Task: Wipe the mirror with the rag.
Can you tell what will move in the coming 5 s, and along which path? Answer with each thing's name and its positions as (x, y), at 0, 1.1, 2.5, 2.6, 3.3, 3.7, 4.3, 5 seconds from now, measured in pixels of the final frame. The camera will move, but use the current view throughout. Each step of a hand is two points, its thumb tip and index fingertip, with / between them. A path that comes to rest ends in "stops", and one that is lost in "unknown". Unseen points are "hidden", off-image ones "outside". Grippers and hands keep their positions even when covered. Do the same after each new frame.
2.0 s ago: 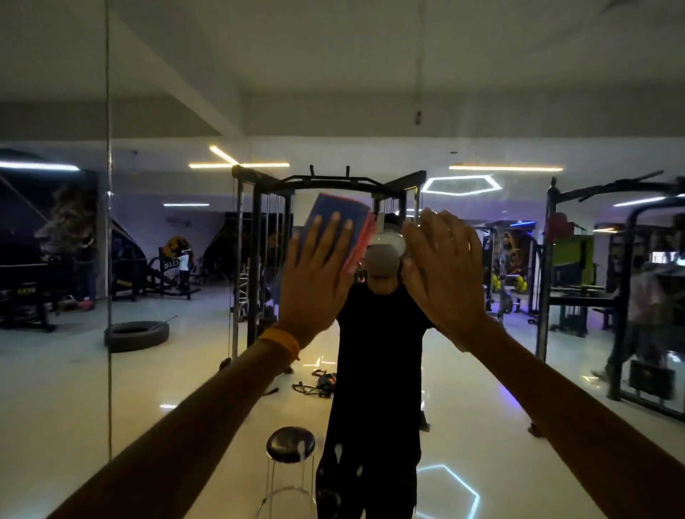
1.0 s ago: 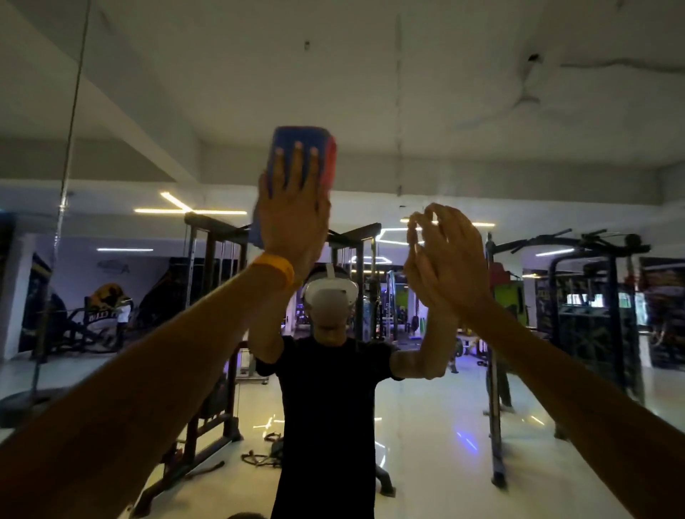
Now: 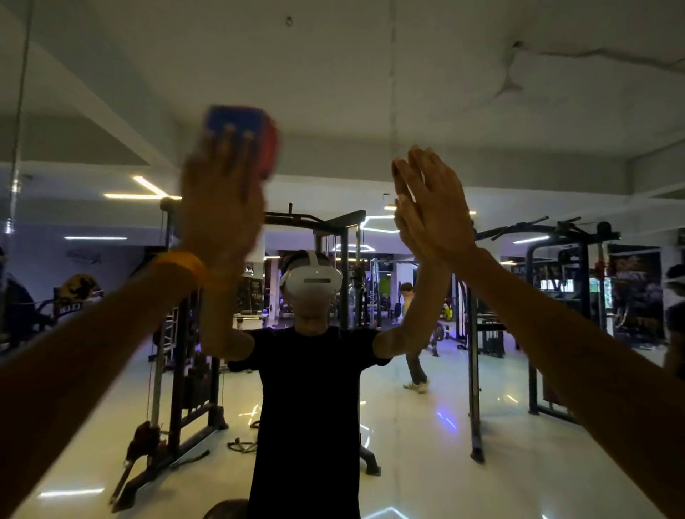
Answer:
blue rag with red trim: (238, 152) (316, 300) (390, 411) (363, 347) (325, 432) (327, 467) outside outside
left hand: (254, 176)/(235, 133) (339, 335)/(332, 287) (395, 457)/(409, 418) (371, 382)/(379, 339) (349, 461)/(334, 421) (350, 493)/(331, 452) outside outside/(345, 514)
right hand: (403, 194)/(405, 157) (419, 306)/(425, 268) (457, 376)/(454, 334) (457, 376)/(453, 334) (431, 446)/(432, 400) (407, 516)/(417, 468) outside/(410, 500) outside/(424, 516)

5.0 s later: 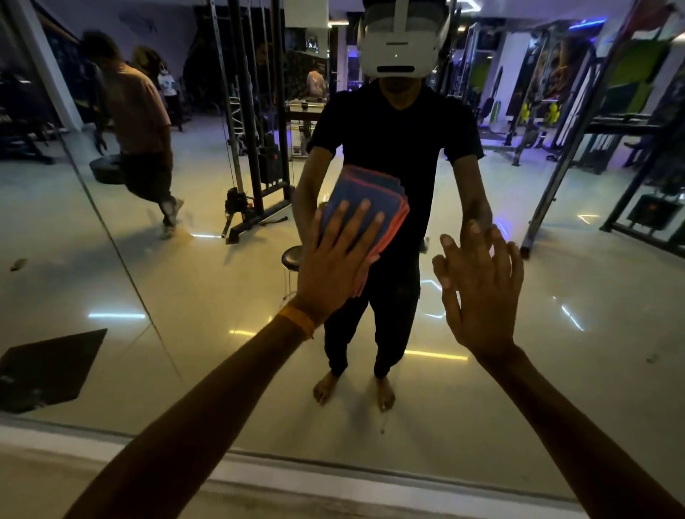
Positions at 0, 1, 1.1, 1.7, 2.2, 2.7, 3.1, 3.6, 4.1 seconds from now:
blue rag with red trim: (361, 219) (325, 201) (328, 201) (330, 289) (318, 294) (307, 287) (284, 234) (272, 225) (266, 233)
left hand: (377, 250)/(375, 212) (348, 224)/(327, 185) (350, 221)/(328, 183) (349, 307)/(334, 279) (338, 316)/(323, 287) (318, 314)/(314, 284) (297, 266)/(288, 231) (289, 260)/(281, 223) (290, 259)/(270, 224)
right hand: (448, 268)/(457, 235) (424, 247)/(436, 208) (425, 248)/(435, 209) (426, 247)/(437, 209) (403, 242)/(423, 203) (392, 259)/(406, 223) (362, 203)/(375, 159) (367, 220)/(385, 181) (362, 224)/(384, 186)

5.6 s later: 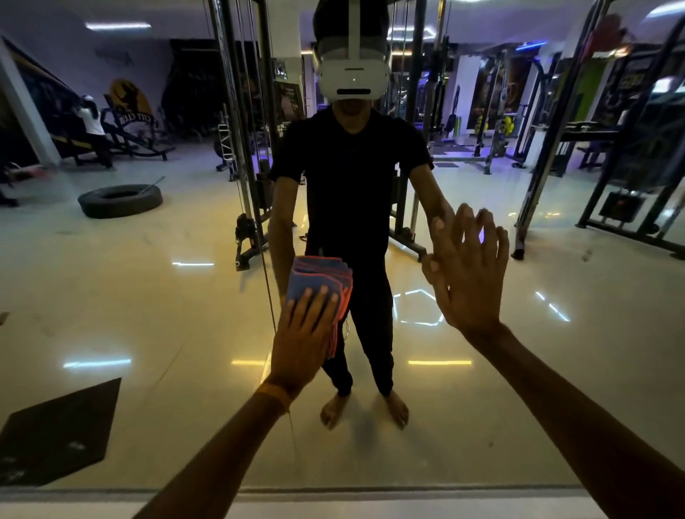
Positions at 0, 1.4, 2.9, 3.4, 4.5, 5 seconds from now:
blue rag with red trim: (319, 296) (341, 256) (380, 308) (406, 295) (479, 263) (498, 273)
left hand: (334, 327)/(330, 291) (362, 263)/(330, 238) (382, 308)/(346, 298) (431, 295)/(386, 284) (492, 274)/(473, 248) (505, 282)/(494, 258)
right hand: (437, 249)/(451, 215) (448, 251)/(464, 212) (463, 266)/(460, 231) (496, 287)/(499, 256) (595, 266)/(591, 234) (605, 275)/(597, 245)

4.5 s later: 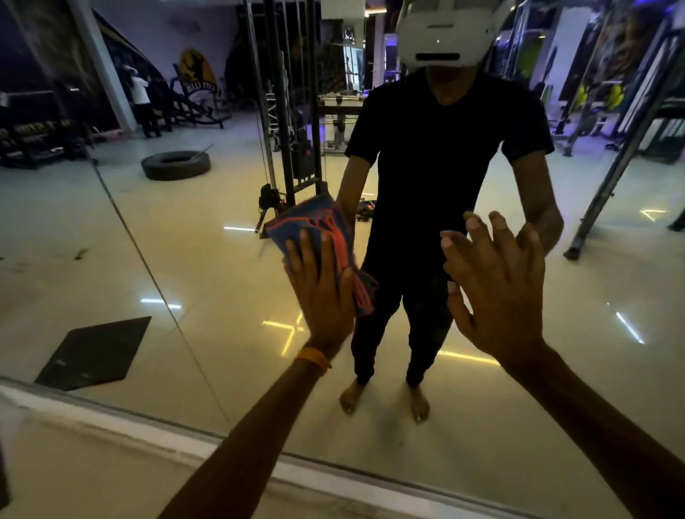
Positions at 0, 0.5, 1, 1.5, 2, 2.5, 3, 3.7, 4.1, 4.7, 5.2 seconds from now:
blue rag with red trim: (318, 248) (340, 262) (312, 248) (264, 252) (208, 248) (205, 252) (176, 233) (69, 206) (176, 253) (59, 198) (34, 137)
left hand: (338, 262)/(308, 231) (355, 273)/(331, 245) (321, 256)/(291, 230) (289, 264)/(250, 242) (237, 259)/(201, 236) (239, 275)/(212, 244) (206, 258)/(180, 226) (86, 215)/(61, 196) (199, 282)/(172, 251) (100, 220)/(54, 186) (64, 157)/(37, 118)
right hand: (453, 269)/(456, 230) (474, 282)/(475, 244) (473, 286)/(473, 247) (399, 271)/(394, 235) (322, 252)/(315, 210) (295, 258)/(286, 219) (241, 225)/(227, 182) (235, 221)/(224, 180) (228, 221)/(211, 177) (215, 241)/(213, 206) (182, 194)/(173, 150)

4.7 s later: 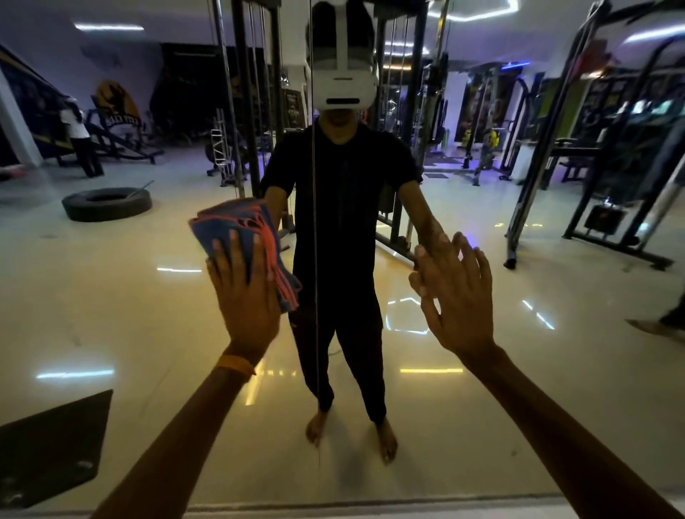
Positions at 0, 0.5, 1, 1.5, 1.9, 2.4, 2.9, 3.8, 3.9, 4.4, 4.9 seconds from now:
blue rag with red trim: (244, 248) (259, 184) (292, 169) (308, 201) (239, 133) (252, 202) (201, 184) (209, 206) (142, 199) (173, 269) (175, 295)
left hand: (275, 270)/(253, 236) (289, 204)/(268, 164) (321, 200)/(312, 154) (327, 239)/(326, 196) (276, 160)/(258, 109) (282, 228)/(268, 184) (233, 206)/(214, 160) (236, 243)/(222, 198) (178, 224)/(152, 180) (207, 283)/(182, 252) (196, 308)/(164, 284)
right hand: (425, 277)/(431, 244) (402, 234)/(415, 193) (406, 201)/(414, 159) (411, 220)/(421, 181) (396, 199)/(408, 154) (380, 202)/(388, 158) (359, 194)/(364, 149) (330, 175)/(342, 124) (331, 175)/(341, 125) (353, 255)/(356, 216) (345, 280)/(353, 243)

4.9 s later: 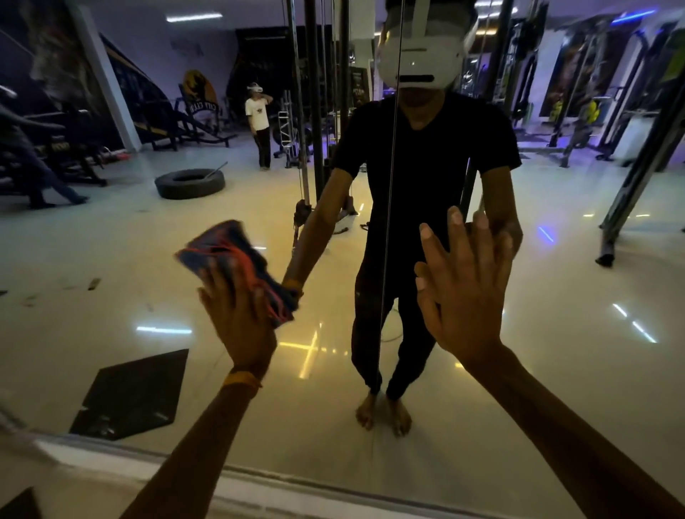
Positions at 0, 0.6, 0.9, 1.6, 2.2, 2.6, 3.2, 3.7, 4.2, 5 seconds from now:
blue rag with red trim: (236, 270) (282, 282) (199, 263) (284, 243) (265, 208) (253, 207) (174, 221) (123, 173) (111, 138) outside
left hand: (255, 286)/(226, 258) (314, 306)/(293, 274) (229, 284)/(198, 255) (308, 283)/(296, 243) (280, 248)/(271, 201) (272, 244)/(250, 197) (203, 242)/(172, 209) (153, 190)/(109, 151) (153, 165)/(121, 122) (51, 8)/outside
right hand: (421, 266)/(436, 222) (407, 281)/(428, 241) (410, 281)/(429, 244) (379, 259)/(394, 214) (369, 218)/(384, 171) (372, 217)/(378, 163) (385, 218)/(394, 174) (349, 205)/(354, 157) (314, 182)/(321, 133) (238, 64)/(248, 3)

